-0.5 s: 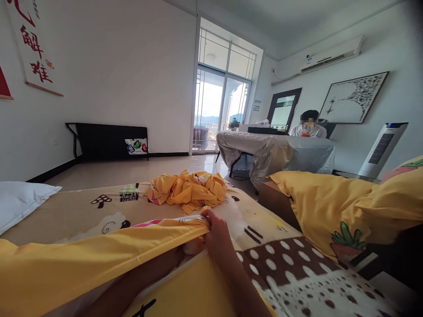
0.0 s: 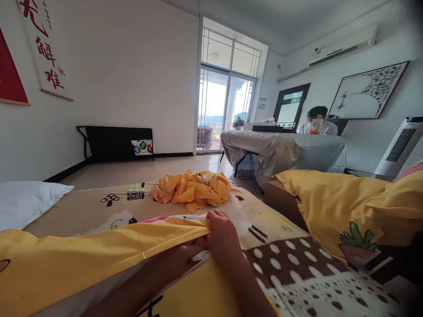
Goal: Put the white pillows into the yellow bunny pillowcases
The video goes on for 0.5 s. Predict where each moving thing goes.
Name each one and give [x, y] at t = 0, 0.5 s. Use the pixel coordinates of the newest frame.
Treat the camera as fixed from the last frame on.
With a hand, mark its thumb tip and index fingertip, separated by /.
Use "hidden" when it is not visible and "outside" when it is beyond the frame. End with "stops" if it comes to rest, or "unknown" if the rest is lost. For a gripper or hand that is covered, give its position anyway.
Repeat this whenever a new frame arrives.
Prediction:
white pillow: [93, 292] [102, 284]
left hand: [206, 263]/[218, 247] [208, 244]/[209, 233]
right hand: [215, 235]/[205, 226] [206, 229]/[201, 225]

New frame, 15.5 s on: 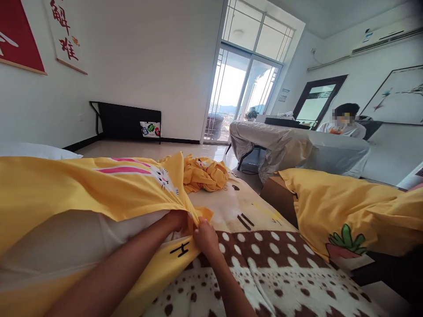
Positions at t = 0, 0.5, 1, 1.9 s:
yellow bunny pillowcase: [112, 194] [108, 192] [102, 195] [104, 197]
right hand: [201, 231]/[197, 225] [197, 213]/[195, 212] [200, 226]/[198, 222] [201, 223]/[197, 221]

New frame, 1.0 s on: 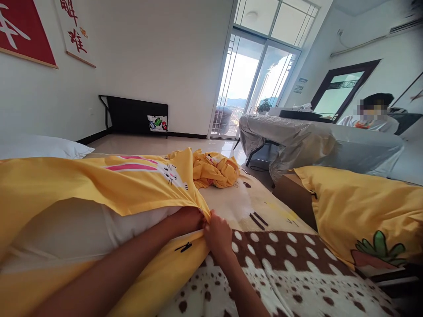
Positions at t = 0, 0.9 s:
left hand: [202, 225]/[202, 227] [201, 217]/[205, 217]

